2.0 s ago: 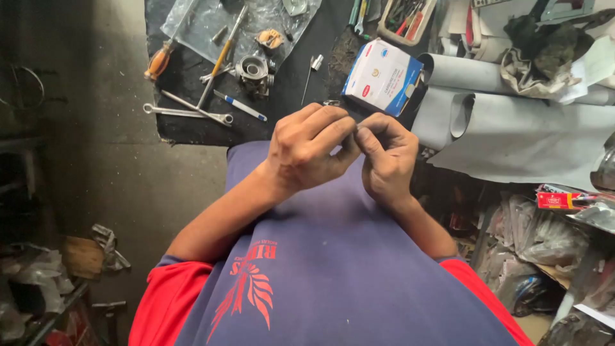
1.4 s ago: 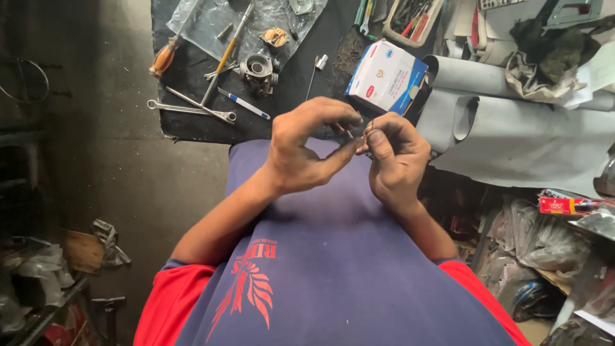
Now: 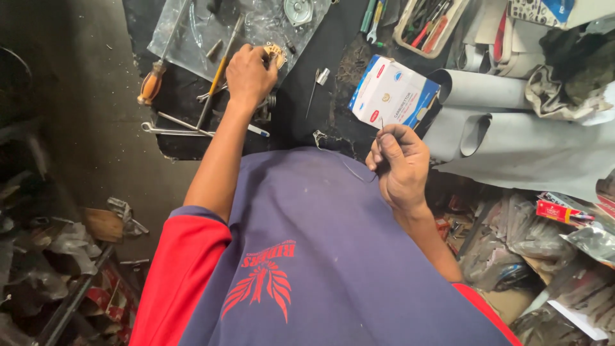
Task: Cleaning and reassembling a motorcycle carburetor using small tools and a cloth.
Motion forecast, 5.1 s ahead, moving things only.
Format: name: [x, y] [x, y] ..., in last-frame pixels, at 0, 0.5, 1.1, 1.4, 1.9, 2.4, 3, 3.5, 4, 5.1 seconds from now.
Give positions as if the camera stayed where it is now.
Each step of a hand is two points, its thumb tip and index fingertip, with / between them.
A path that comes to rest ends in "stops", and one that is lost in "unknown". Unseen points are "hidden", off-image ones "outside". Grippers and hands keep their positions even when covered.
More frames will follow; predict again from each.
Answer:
thin cleaning wire with metal clip end: [363, 178] [365, 179] [365, 192] [355, 190] hidden hidden [310, 147] [311, 145] [322, 147] [299, 191]
long brass carburetor jet tube: hidden hidden hidden hidden hidden [297, 117] [284, 107] [280, 106] outside [316, 235]
left hand: [273, 61]/[263, 58] [301, 74]/[295, 69] [321, 95]/[309, 98] [324, 103]/[308, 104] [320, 123]/[307, 118] [304, 118]/[299, 111] [297, 108]/[289, 99] [294, 104]/[285, 98] outside [307, 244]/[299, 229]
right hand: [388, 136]/[380, 135] [392, 134]/[387, 130] [390, 157]/[385, 154] [380, 148]/[377, 145] [318, 113]/[315, 103] [294, 115]/[306, 93] [310, 121]/[317, 106] [313, 121]/[318, 107] [326, 136]/[332, 120] [357, 265]/[390, 272]

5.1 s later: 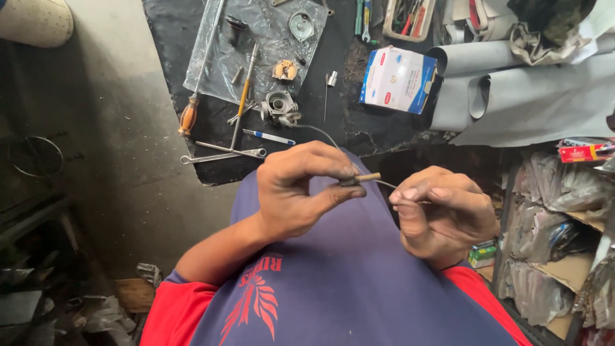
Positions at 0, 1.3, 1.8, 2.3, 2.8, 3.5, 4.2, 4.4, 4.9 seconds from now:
thin cleaning wire with metal clip end: [338, 148] [358, 173] [353, 161] [355, 168] [359, 163] [355, 171] [351, 159] stops
left hand: [357, 192]/[348, 174] [358, 192]/[353, 195] [358, 194]/[355, 199] [365, 186]/[354, 189] [373, 193]/[347, 181] [374, 196]/[346, 187] stops
right hand: [406, 200]/[437, 188] [386, 195]/[430, 177] [386, 196]/[431, 177] [387, 191]/[433, 172] [391, 193]/[436, 175] [390, 190]/[434, 172] [390, 188]/[435, 172] [387, 189]/[430, 173] [390, 191]/[432, 178]

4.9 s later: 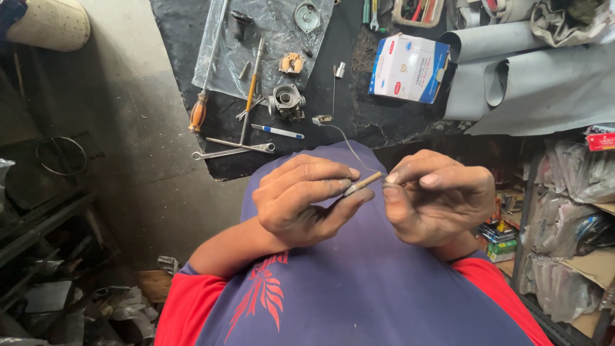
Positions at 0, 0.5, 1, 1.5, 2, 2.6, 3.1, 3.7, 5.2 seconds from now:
thin cleaning wire with metal clip end: [354, 153] [350, 156] [364, 154] [359, 153] [359, 155] [355, 153] [349, 157] [350, 154] [362, 168]
long brass carburetor jet tube: [363, 184] [364, 185] [364, 185] [365, 185] [366, 180] [366, 178] [367, 182] [372, 184] [332, 161]
left hand: [370, 188]/[343, 184] [375, 191]/[344, 186] [374, 196]/[341, 184] [377, 196]/[343, 184] [375, 194]/[345, 184] [374, 194]/[344, 182] [375, 195]/[341, 186] [380, 199]/[349, 185] [334, 177]/[347, 154]
right hand: [391, 184]/[435, 170] [385, 190]/[430, 178] [380, 202]/[429, 211] [379, 192]/[428, 194] [380, 178]/[428, 175] [382, 191]/[428, 181] [382, 190]/[426, 178] [392, 194]/[437, 181] [382, 173]/[419, 163]

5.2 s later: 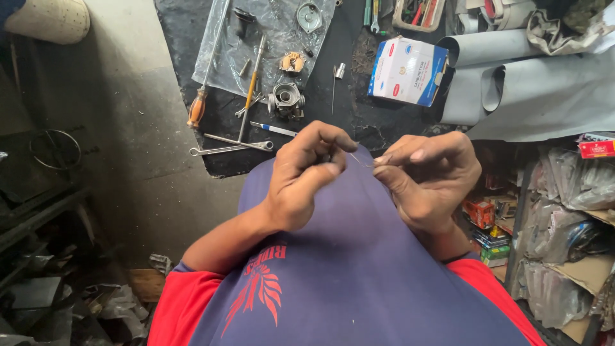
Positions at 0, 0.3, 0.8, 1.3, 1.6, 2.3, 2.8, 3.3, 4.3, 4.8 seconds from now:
thin cleaning wire with metal clip end: [361, 161] [348, 149] [374, 151] [356, 147] [328, 142] [324, 139] hidden hidden [347, 130] [346, 131]
long brass carburetor jet tube: [332, 154] [327, 144] [321, 131] [315, 130] [312, 130] [317, 132] [320, 136] [325, 131] [332, 123] [333, 125]
left hand: [333, 170]/[347, 147] [355, 176]/[356, 165] [315, 110]/[339, 89] [306, 113]/[325, 86] [298, 111]/[309, 87] [300, 109]/[308, 84] [302, 112]/[304, 90] [321, 106]/[325, 84] [322, 128]/[321, 123] [321, 126]/[322, 127]
right hand: [381, 167]/[418, 158] [374, 172]/[406, 155] [395, 159]/[407, 150] [353, 157]/[364, 151] [334, 148]/[338, 145] [324, 145]/[332, 144] [327, 143]/[330, 137] [329, 130]/[335, 122] [352, 120]/[359, 112] [350, 123]/[358, 115]

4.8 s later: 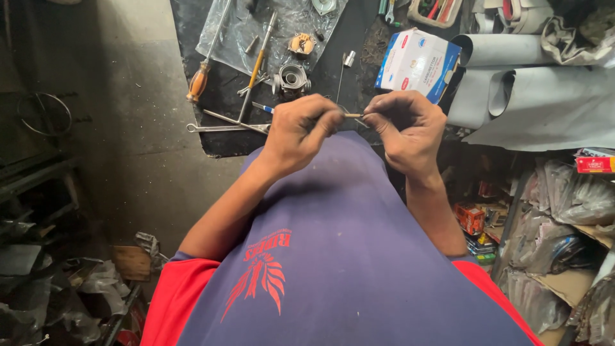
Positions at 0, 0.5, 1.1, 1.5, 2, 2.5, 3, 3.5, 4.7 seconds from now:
thin cleaning wire with metal clip end: [363, 123] [351, 114] [349, 115] [353, 129] [361, 126] [387, 126] [395, 143] [376, 134] [385, 145]
long brass carburetor jet tube: [351, 115] [351, 120] [347, 124] [344, 117] [334, 108] [400, 273] [374, 142] [370, 153] [374, 161]
left hand: [338, 115]/[339, 116] [343, 126]/[343, 116] [335, 121]/[328, 126] [335, 107]/[335, 116] [323, 96]/[325, 113] [379, 260]/[386, 234] [369, 150]/[351, 86] [363, 158]/[346, 97] [370, 162]/[350, 107]
right hand: [368, 115]/[378, 107] [368, 118]/[376, 112] [360, 123]/[369, 119] [363, 119]/[377, 114] [377, 117]/[394, 113] [416, 123]/[436, 126] [414, 128]/[418, 117] [408, 165]/[438, 160] [392, 180]/[432, 175]

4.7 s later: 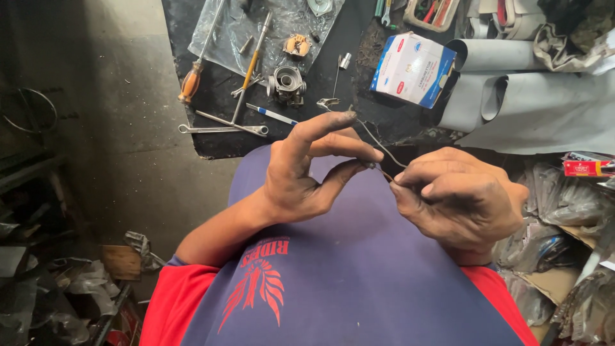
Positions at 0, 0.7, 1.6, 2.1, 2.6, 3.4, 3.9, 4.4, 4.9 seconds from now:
thin cleaning wire with metal clip end: [382, 148] [377, 143] [350, 120] [351, 118] [362, 121] [364, 70] [366, 35] outside [338, 35]
long brass carburetor jet tube: [371, 164] [368, 154] [350, 130] [355, 127] [351, 113] [438, 232] hidden hidden hidden
left hand: [366, 165]/[348, 109] [360, 156]/[355, 116] [347, 133]/[332, 87] [348, 127]/[335, 73] [341, 115]/[333, 66] [414, 218]/[431, 170] [348, 89]/[328, 49] [311, 83]/[300, 79] [335, 54]/[331, 40]
right hand: [388, 183]/[429, 179] [387, 161]/[422, 156] [360, 134]/[390, 133] [366, 129]/[395, 133] [372, 111]/[386, 105] [402, 139]/[417, 124] [364, 34]/[378, 17] [342, 2]/outside [337, 39]/[338, 21]

